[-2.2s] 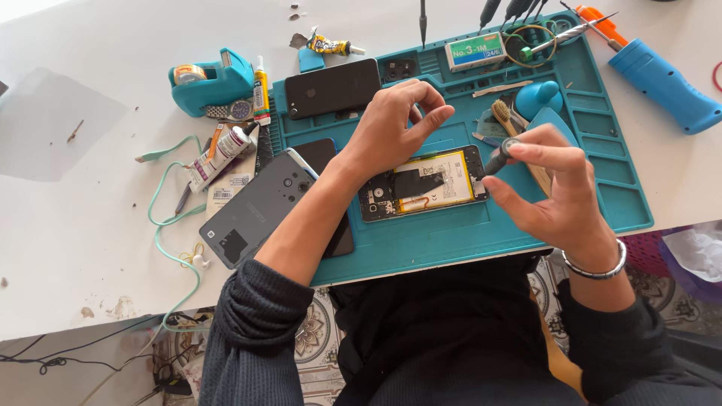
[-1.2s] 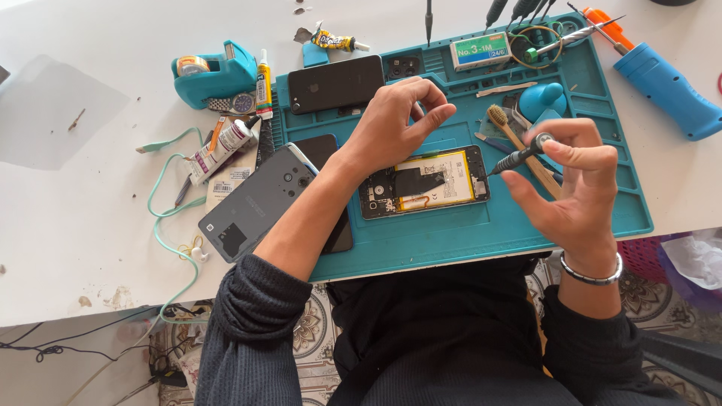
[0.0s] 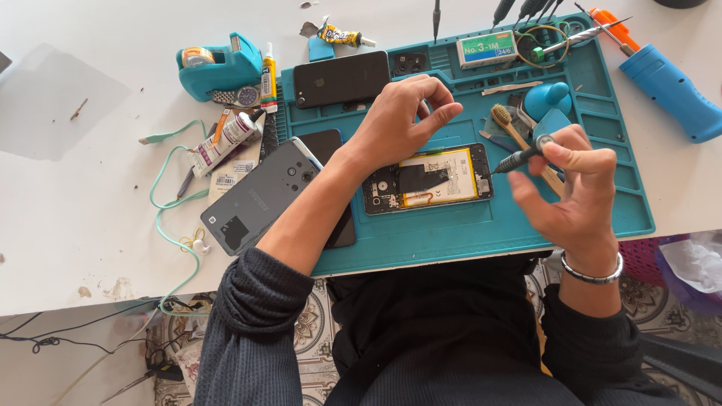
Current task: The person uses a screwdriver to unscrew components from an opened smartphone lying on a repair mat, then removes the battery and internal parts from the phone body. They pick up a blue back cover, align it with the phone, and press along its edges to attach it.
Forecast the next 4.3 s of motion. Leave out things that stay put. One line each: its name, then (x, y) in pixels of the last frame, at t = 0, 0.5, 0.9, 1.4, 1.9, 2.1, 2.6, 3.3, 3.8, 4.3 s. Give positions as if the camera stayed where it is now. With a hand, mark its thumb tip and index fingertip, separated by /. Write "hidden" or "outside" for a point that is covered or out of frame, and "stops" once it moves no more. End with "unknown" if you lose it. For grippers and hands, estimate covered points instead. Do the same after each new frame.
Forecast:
grey precision screwdriver: (522, 157) (521, 155) (522, 154) (521, 149) (522, 167) (517, 173) (514, 177) stops
right hand: (508, 172)/(553, 147) (511, 180)/(551, 160) (506, 174)/(554, 146) (505, 167)/(548, 137) (510, 181)/(558, 150) (508, 186)/(554, 155) (504, 191)/(544, 161) stops

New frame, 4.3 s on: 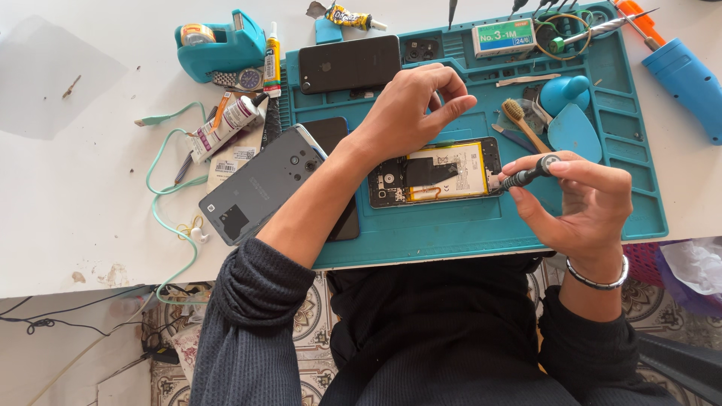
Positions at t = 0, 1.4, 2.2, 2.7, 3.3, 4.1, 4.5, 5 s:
grey precision screwdriver: (527, 176) (527, 179) (526, 177) (531, 175) (529, 174) (563, 151) (538, 168) (560, 153)
left hand: (476, 105)/(458, 103) (475, 105)/(457, 103) (474, 105)/(457, 103) (474, 107)/(457, 104) (473, 106)/(456, 105) (478, 120)/(461, 116) stops
right hand: (513, 189)/(561, 162) (513, 199)/(564, 164) (512, 198)/(564, 166) (516, 198)/(572, 164) (510, 192)/(565, 162) (540, 156)/(609, 143) (524, 174)/(582, 148) (540, 155)/(608, 141)

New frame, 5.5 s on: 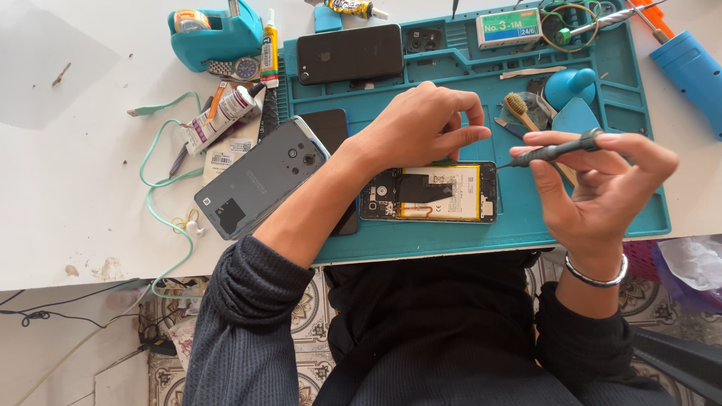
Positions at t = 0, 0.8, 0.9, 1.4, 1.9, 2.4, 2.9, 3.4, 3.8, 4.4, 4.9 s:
grey precision screwdriver: (554, 150) (530, 155) (531, 155) (515, 153) (536, 196) (562, 146) (539, 144) (530, 149) (520, 151) stops
right hand: (531, 157)/(600, 139) (511, 163)/(568, 146) (511, 164)/(568, 147) (505, 170)/(547, 146) (491, 156)/(512, 158) (537, 152)/(548, 131) (511, 148)/(567, 129) (506, 157)/(554, 138) (498, 157)/(542, 125) (504, 162)/(538, 134) (506, 160)/(538, 123)

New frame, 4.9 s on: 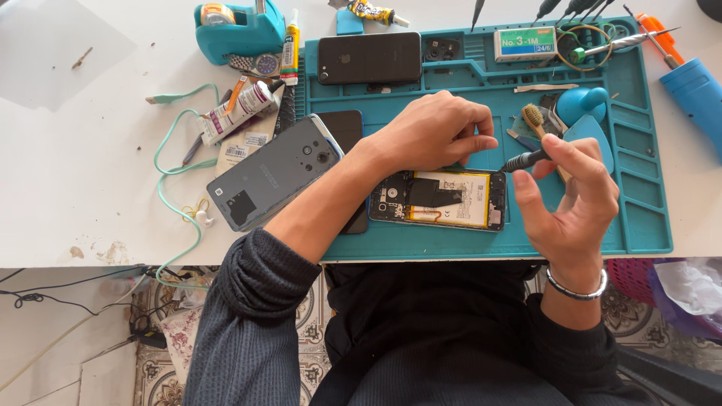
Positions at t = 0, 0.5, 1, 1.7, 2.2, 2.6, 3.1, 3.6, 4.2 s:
grey precision screwdriver: (527, 159) (563, 156) (575, 159) (567, 156) (564, 156) (557, 171) (455, 174) (452, 173) (431, 182)
left hand: (495, 143)/(478, 142) (500, 130)/(487, 128) (505, 137)/(496, 138) (507, 134)/(494, 144) (504, 139)/(494, 148) (504, 127)/(496, 141) (515, 97)/(507, 126) (519, 98)/(509, 127) (518, 103)/(507, 116)
right hand: (515, 171)/(550, 137) (548, 158)/(606, 147) (567, 163)/(639, 169) (557, 159)/(621, 168) (552, 162)/(619, 160) (546, 172)/(612, 165) (444, 185)/(483, 163) (442, 184)/(476, 164) (428, 192)/(446, 171)

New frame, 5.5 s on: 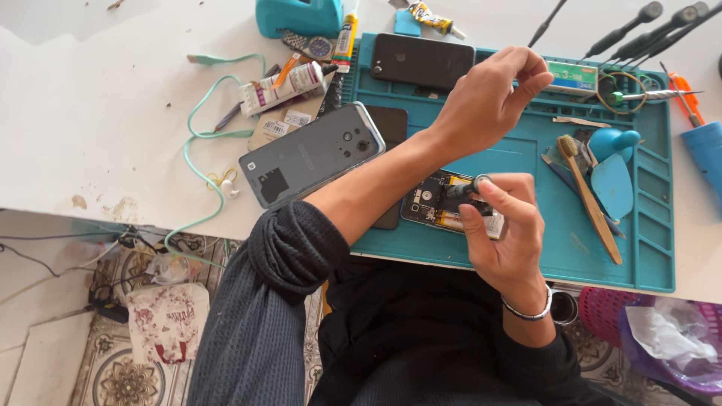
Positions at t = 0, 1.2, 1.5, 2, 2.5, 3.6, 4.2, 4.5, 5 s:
grey precision screwdriver: (465, 191) (646, 157) (630, 157) (631, 161) (626, 160) (566, 131) (466, 149) (464, 152) (456, 159)
left hand: (549, 77)/(539, 75) (553, 109)/(537, 136) (554, 115)/(541, 141) (555, 119)/(541, 144) (554, 119)/(539, 145) (521, 36)/(558, 92) (453, 19)/(487, 62) stops
right hand: (458, 201)/(486, 178) (630, 154)/(707, 190) (616, 154)/(694, 185) (615, 159)/(693, 188) (619, 158)/(691, 187) (558, 150)/(609, 112) (459, 165)/(485, 134) (458, 167)/(484, 136) (457, 179)/(469, 151)

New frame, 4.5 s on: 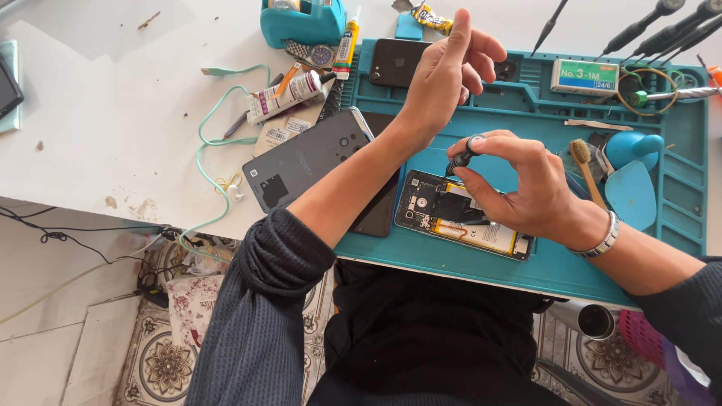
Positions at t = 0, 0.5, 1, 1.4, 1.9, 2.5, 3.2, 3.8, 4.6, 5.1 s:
grey precision screwdriver: (463, 158) (452, 166) (451, 167) (451, 168) (452, 166) (452, 167) (509, 112) (583, 48) (596, 51) (578, 63)
left hand: (458, 20)/(497, 61) (457, 21)/(497, 64) (457, 21)/(494, 65) (459, 20)/(496, 63) (461, 23)/(496, 66) (461, 24)/(497, 67) (505, 50)/(506, 81) (543, 161)/(550, 150) (508, 78)/(502, 86) (502, 64)/(497, 93)
right hand: (459, 173)/(481, 142) (456, 186)/(462, 158) (461, 195)/(462, 163) (470, 199)/(473, 169) (466, 194)/(467, 165) (468, 195)/(468, 164) (514, 130)/(546, 104) (597, 62)/(659, 22) (595, 66)/(673, 35) (576, 81)/(650, 49)

